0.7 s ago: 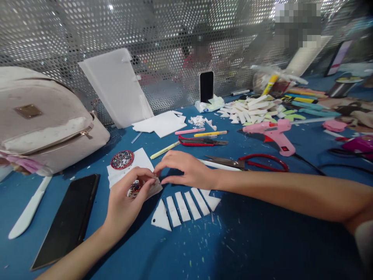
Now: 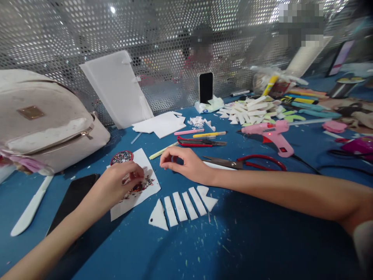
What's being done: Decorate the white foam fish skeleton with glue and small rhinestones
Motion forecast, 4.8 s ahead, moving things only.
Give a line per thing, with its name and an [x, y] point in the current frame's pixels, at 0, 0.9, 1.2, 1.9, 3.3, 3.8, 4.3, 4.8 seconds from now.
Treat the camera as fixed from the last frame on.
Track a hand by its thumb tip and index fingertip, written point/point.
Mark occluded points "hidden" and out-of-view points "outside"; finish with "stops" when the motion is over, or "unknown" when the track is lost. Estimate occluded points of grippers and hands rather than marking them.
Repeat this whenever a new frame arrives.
thin needle with thread: [159, 166] [158, 166] [159, 165] [158, 172] [157, 172] [157, 177] [158, 181] [158, 184]
left hand: [143, 177]/[143, 181] [153, 181]/[152, 184] [149, 177]/[147, 178] [151, 178]/[148, 175] [151, 179]/[147, 175] [151, 180]/[150, 178] [154, 183]/[154, 180] [156, 184]/[155, 178]
right hand: [161, 165]/[163, 167] [161, 165]/[163, 166] [161, 164]/[163, 166] [162, 170]/[163, 171] [163, 171]/[163, 171] [162, 175]/[163, 177] [160, 182]/[162, 182] [159, 187]/[162, 183]

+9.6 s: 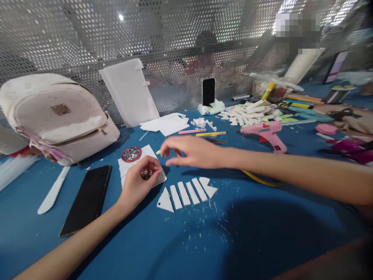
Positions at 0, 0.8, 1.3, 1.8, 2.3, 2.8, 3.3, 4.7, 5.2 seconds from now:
thin needle with thread: hidden [166, 164] [164, 157] [168, 158] [168, 158] [167, 158] [168, 156] [167, 165] [167, 166]
left hand: [159, 170]/[160, 168] [156, 168]/[158, 165] [145, 164]/[146, 165] [150, 174]/[153, 177] [150, 173]/[153, 178] [152, 178]/[152, 180] [151, 174]/[151, 178] [156, 165]/[156, 157] [156, 166]/[157, 157]

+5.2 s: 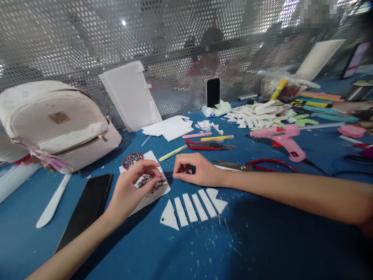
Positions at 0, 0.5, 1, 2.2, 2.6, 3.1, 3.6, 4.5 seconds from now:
left hand: [158, 177]/[158, 168] [163, 179]/[164, 171] [169, 180]/[167, 170] [164, 176]/[166, 177] [137, 190]/[137, 195] [134, 192]/[137, 196] stops

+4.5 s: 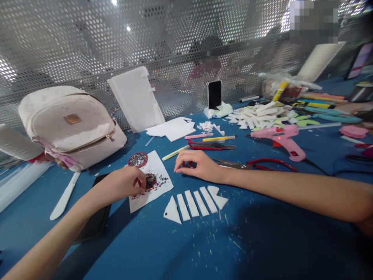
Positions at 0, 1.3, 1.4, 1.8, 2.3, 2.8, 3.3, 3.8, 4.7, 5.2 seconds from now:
thin needle with thread: [173, 171] [174, 171] [175, 171] [175, 169] [176, 166] [175, 166] [174, 170] [174, 177] [175, 183] [175, 182]
left hand: [140, 190]/[143, 193] [164, 178]/[163, 180] [163, 179]/[163, 181] [160, 177]/[160, 178] [161, 178]/[160, 177] [161, 177]/[160, 177] [161, 177]/[163, 178] [168, 179]/[169, 178] [171, 182]/[169, 181] [173, 182]/[172, 181]
right hand: [176, 172]/[177, 173] [177, 171]/[178, 173] [178, 171]/[178, 173] [179, 169]/[182, 171] [179, 166]/[182, 169] [179, 166]/[182, 168] [178, 170]/[180, 171] [177, 176]/[179, 177] [176, 184]/[178, 184] [176, 185]/[178, 183]

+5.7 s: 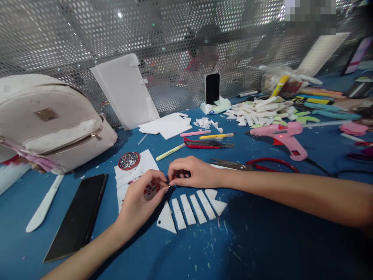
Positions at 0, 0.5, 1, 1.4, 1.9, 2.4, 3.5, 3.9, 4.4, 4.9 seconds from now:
thin needle with thread: [169, 184] [169, 176] [170, 177] [169, 177] [170, 177] [169, 180] [177, 159] [173, 160] [169, 170] [168, 172]
left hand: [165, 185]/[165, 183] [158, 180]/[164, 179] [156, 181]/[159, 181] [156, 181]/[154, 178] [155, 181]/[155, 179] [158, 183]/[160, 184] [174, 162]/[164, 164] [172, 157]/[162, 161] [143, 179]/[142, 180] [121, 198]/[122, 200]
right hand: [170, 185]/[173, 184] [171, 176]/[176, 176] [172, 176]/[175, 176] [171, 177]/[176, 177] [171, 177]/[175, 177] [172, 180]/[175, 180] [179, 155]/[174, 162] [177, 161]/[174, 164] [172, 169]/[173, 170] [172, 172]/[173, 174]

